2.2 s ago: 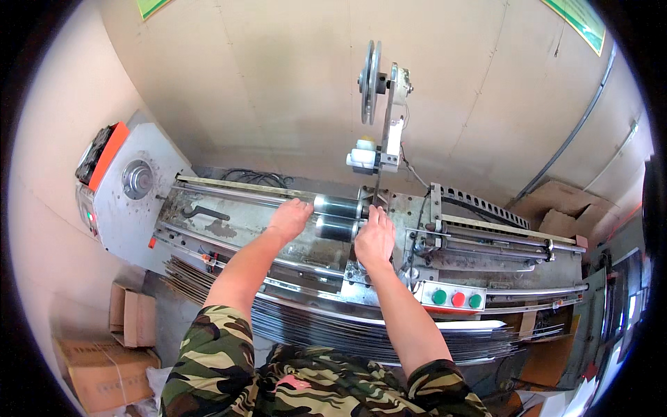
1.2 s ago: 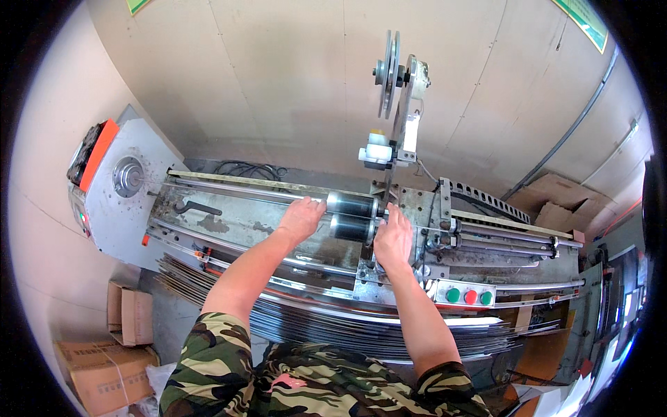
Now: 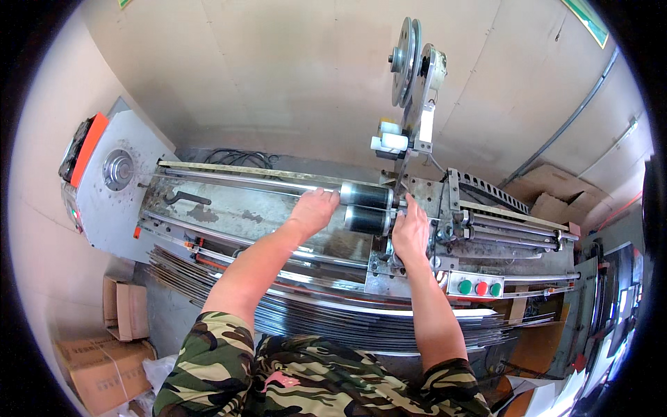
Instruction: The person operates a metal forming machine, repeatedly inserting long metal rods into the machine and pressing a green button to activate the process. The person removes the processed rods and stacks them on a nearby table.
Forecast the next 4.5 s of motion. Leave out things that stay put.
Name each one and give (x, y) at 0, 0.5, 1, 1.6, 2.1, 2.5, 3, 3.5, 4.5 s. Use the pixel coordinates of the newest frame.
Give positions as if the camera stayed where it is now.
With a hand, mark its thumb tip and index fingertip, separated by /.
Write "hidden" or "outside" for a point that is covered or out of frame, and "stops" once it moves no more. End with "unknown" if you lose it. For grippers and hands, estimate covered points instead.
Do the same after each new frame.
long thin metal rod: (340, 204) (337, 204) (334, 204) (328, 201) (292, 194) (253, 191) (239, 190) (246, 187) hidden
left hand: (328, 207)/(333, 197) (330, 207)/(335, 197) (331, 206)/(337, 196) (325, 207)/(333, 194) (287, 199)/(298, 189) (237, 189)/(246, 182) (193, 180)/(200, 174) (161, 174)/(166, 170) (199, 295)/(201, 288)
right hand: (401, 217)/(409, 196) (405, 215)/(412, 196) (405, 215)/(414, 196) (414, 215)/(421, 200) (408, 245)/(421, 231) (321, 267)/(330, 255) (269, 274)/(275, 267) (247, 266)/(250, 255) (288, 329)/(296, 324)

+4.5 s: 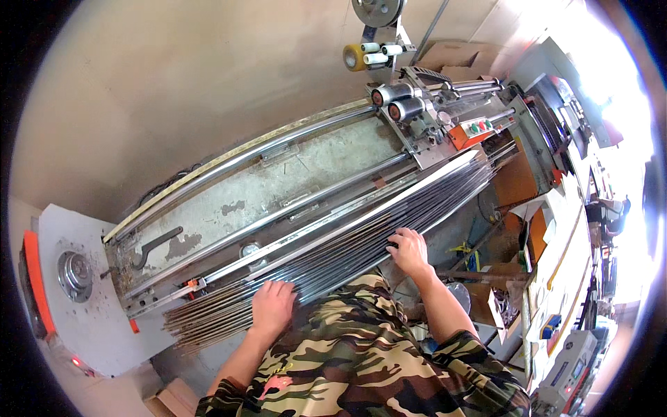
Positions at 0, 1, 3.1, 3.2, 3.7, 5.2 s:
long thin metal rod: hidden (385, 213) (443, 176) (442, 176) (449, 167) (422, 94)
left hand: (295, 297)/(291, 288) (302, 277)/(297, 267) (366, 91)/(365, 94) (373, 103)/(372, 105) (369, 130)/(371, 130) (390, 108)/(387, 107)
right hand: (390, 249)/(392, 240) (405, 221)/(402, 214) (429, 184)/(429, 185) (429, 183)/(430, 184) (443, 169)/(442, 167) (419, 98)/(417, 96)

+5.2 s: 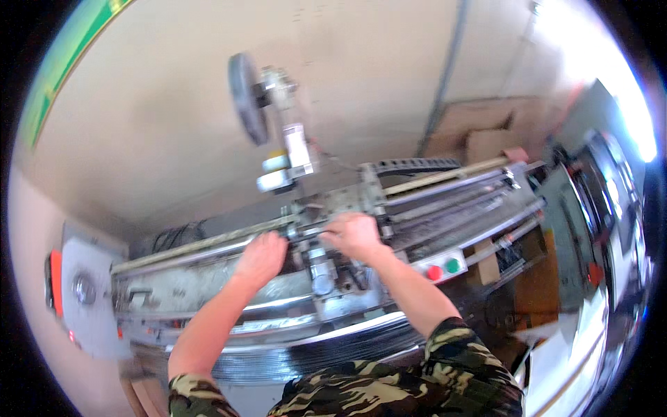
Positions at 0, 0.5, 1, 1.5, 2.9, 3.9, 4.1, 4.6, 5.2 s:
long thin metal rod: (339, 226) (369, 221) (347, 228) (333, 232) (156, 269) (134, 275) stops
left hand: (278, 252)/(277, 249) (280, 251)/(281, 241) (287, 245)/(285, 235) (287, 255)/(282, 236) (123, 288)/(119, 277) (106, 288)/(102, 276) (106, 284)/(105, 272) stops
right hand: (323, 237)/(328, 231) (399, 276)/(426, 251) (346, 235)/(346, 216) (335, 234)/(337, 230) (181, 360)/(170, 342) (149, 290)/(144, 265) (147, 291)/(141, 267) (146, 294)/(139, 269) (151, 291)/(144, 267)

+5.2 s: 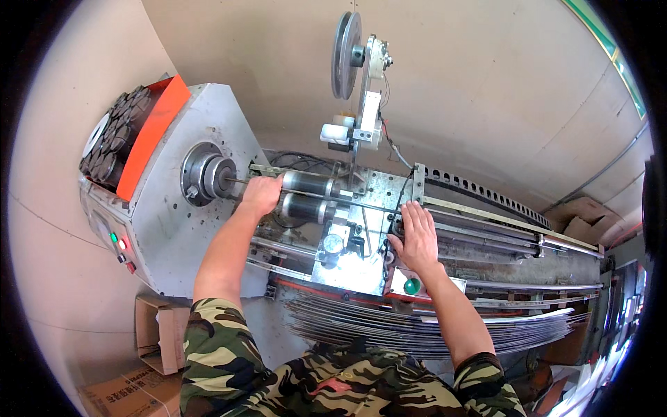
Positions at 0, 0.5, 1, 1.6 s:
left hand: (274, 189)/(278, 181) (280, 189)/(284, 182) (287, 191)/(292, 183) (297, 193)/(302, 183)
right hand: (392, 236)/(405, 207) (397, 236)/(410, 208) (402, 235)/(415, 210) (409, 235)/(422, 212)

